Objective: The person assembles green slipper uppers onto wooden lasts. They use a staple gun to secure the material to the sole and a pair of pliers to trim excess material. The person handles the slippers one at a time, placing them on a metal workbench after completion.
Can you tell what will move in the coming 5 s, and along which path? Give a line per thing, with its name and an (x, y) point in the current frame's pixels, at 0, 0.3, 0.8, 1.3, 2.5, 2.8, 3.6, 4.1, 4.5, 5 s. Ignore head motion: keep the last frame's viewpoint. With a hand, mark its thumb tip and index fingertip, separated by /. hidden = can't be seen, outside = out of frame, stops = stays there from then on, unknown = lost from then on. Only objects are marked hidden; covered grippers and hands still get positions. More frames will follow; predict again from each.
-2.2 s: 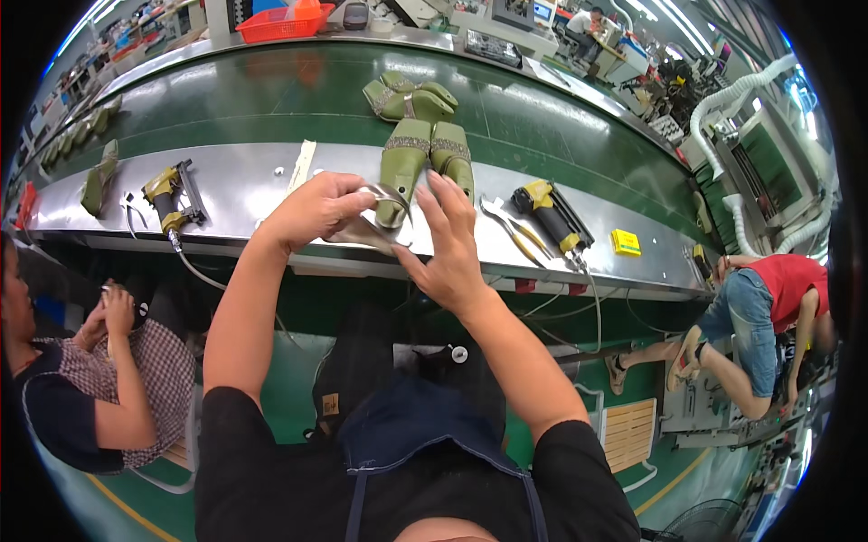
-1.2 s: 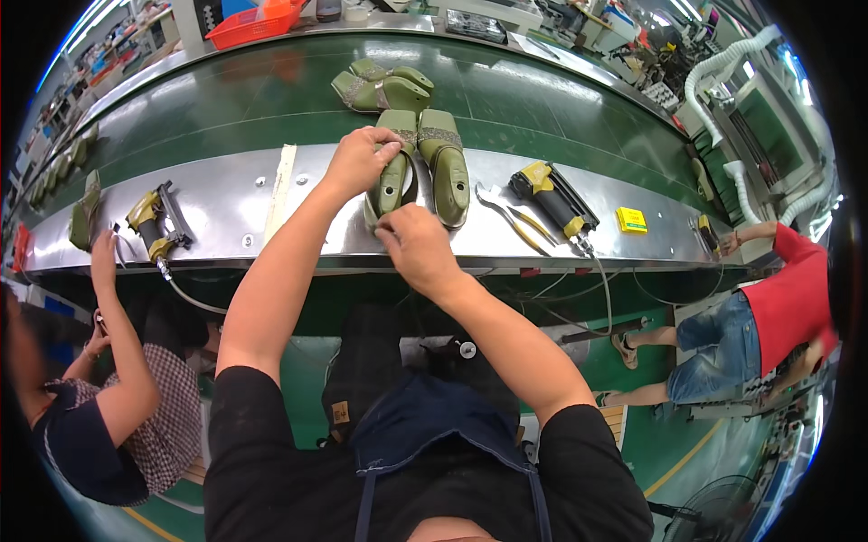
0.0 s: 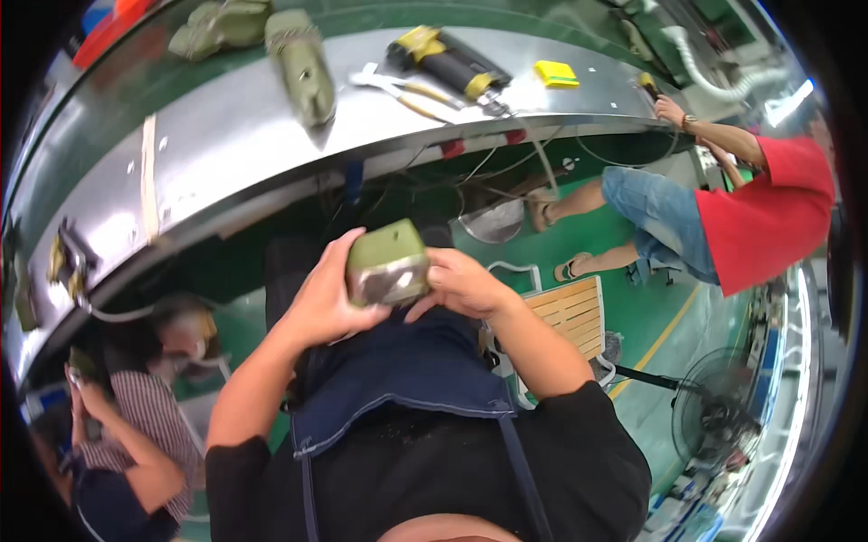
green shoe last with glittery slipper upper: (388, 264) (420, 292) (409, 295) (400, 293) stops
left hand: (383, 312)/(360, 232) (436, 269)/(423, 265) (407, 264)/(416, 274) (395, 259)/(397, 261) (399, 235)/(400, 222) (397, 238)/(400, 223) (397, 233)/(397, 226) (400, 231)/(398, 228) (402, 229)/(399, 227) (408, 279)/(401, 272)
right hand: (410, 285)/(381, 268) (432, 240)/(438, 224) (400, 241)/(409, 233) (396, 249)/(410, 230) (416, 238)/(416, 226) (417, 242)/(415, 223) (414, 246)/(412, 224) (412, 233)/(411, 225) (411, 232)/(411, 227) (403, 260)/(407, 262)

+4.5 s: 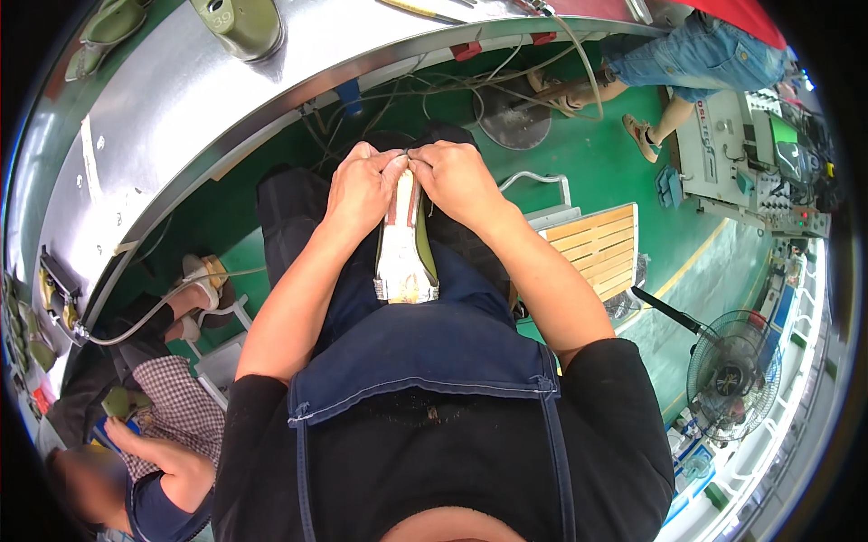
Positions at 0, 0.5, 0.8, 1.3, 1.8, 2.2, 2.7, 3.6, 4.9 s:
green shoe last with glittery slipper upper: (406, 233) (407, 231) (409, 234) (413, 233) (417, 229) (425, 229) (424, 230) (424, 230) (415, 232)
yellow-handled pliers: (418, 8) (418, 8) (418, 8) (418, 8) outside (423, 165) (433, 211) (438, 212) (443, 196)
left hand: (401, 159)/(399, 154) (414, 221)/(406, 207) (417, 241)/(418, 228) (417, 239)/(412, 230) (421, 237)/(397, 195) (425, 237)/(395, 189) (427, 240)/(393, 191) (428, 240)/(392, 185) (402, 207)/(411, 221)
right hand: (414, 163)/(413, 155) (406, 197)/(413, 194) (399, 222)/(399, 228) (410, 218)/(423, 219) (361, 38)/outside (439, 189)/(435, 176) (466, 227)/(450, 211) (467, 232)/(463, 216) (469, 213)/(471, 194)

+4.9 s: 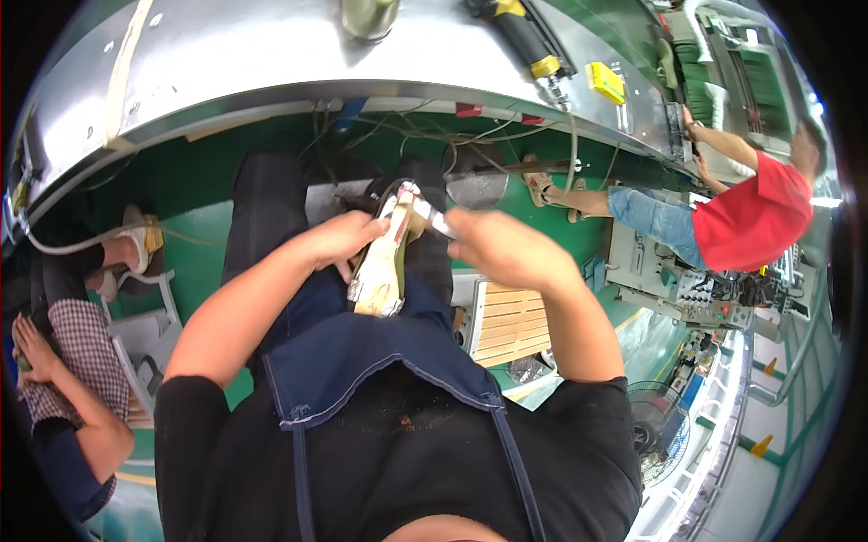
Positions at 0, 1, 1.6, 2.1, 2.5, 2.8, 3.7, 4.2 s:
green shoe last with glittery slipper upper: (388, 249) (388, 254) (390, 259) (394, 246) (390, 246) (412, 248) (444, 196) (443, 199)
yellow-handled pliers: (438, 221) hidden hidden hidden (505, 45) (489, 221) (448, 248) (435, 244)
yellow and black pneumatic staple gun: (528, 37) (454, 211) (436, 230) (548, 40) (551, 78) stops
left hand: (387, 223)/(385, 239) (391, 229)/(383, 222) (399, 244)/(389, 228) (405, 262)/(399, 241) (397, 256)/(399, 247) (420, 246)/(426, 245) (403, 232)/(411, 180) (401, 232)/(412, 181)
right hand: (460, 239)/(464, 224) (460, 250)/(454, 218) (456, 268)/(453, 244) (529, 64)/(551, 45) (502, 72)/(514, 55) (477, 229)/(471, 217) (449, 251)/(443, 241) (436, 243)/(430, 248)

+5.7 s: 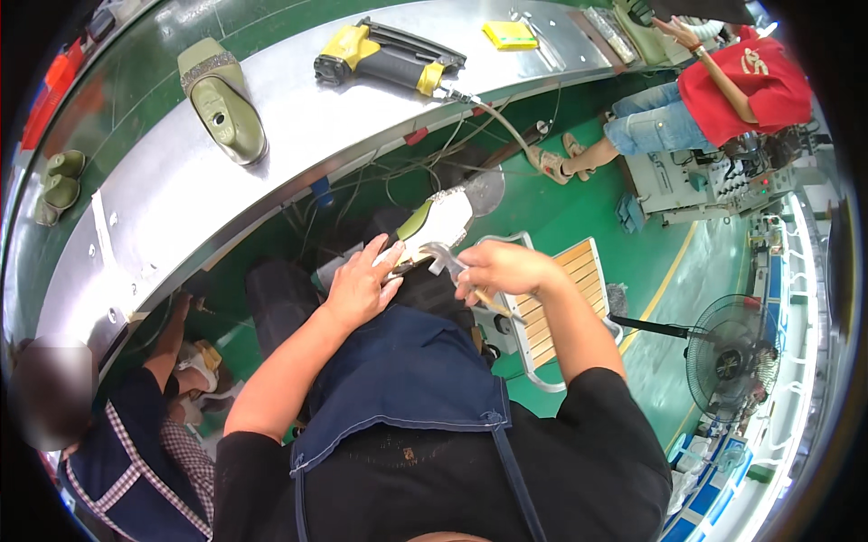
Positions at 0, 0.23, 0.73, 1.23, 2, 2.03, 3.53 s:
green shoe last with glittery slipper upper: (427, 230) (425, 228) (421, 229) (420, 232) (405, 243) (403, 240) (418, 284)
yellow-handled pliers: (458, 271) (474, 117) hidden hidden hidden hidden hidden
yellow and black pneumatic staple gun: (388, 60) (388, 60) (374, 55) (369, 61) (430, 255) (433, 257) hidden
left hand: (396, 282)/(402, 246) (398, 280)/(402, 245) (400, 281)/(404, 245) (401, 280)/(406, 247) (406, 281)/(411, 250) (406, 281)/(411, 250) (401, 280)/(373, 264)
right hand: (460, 272)/(458, 279) (466, 129)/(473, 113) (393, 56)/(411, 43) (384, 65)/(398, 45) (449, 289)/(454, 265) (449, 291)/(456, 268) (348, 73)/(356, 50)

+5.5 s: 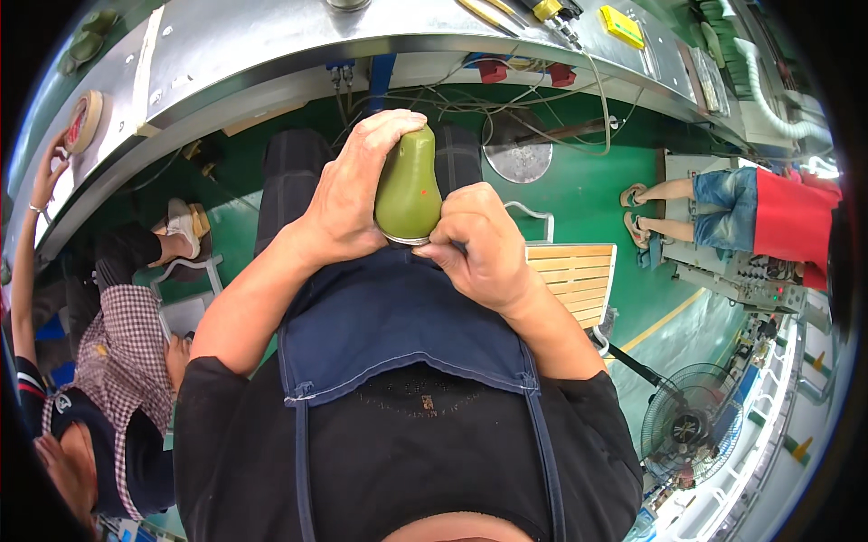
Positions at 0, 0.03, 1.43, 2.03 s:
green shoe last with glittery slipper upper: (408, 186) (408, 185) (392, 197) (355, 104)
left hand: (420, 212)/(423, 121) (419, 215)/(422, 120) (406, 215)/(397, 144) (296, 201)/(331, 89)
right hand: (419, 247)/(441, 230) (420, 246)/(442, 228) (393, 247)/(404, 168) (338, 127)/(281, 91)

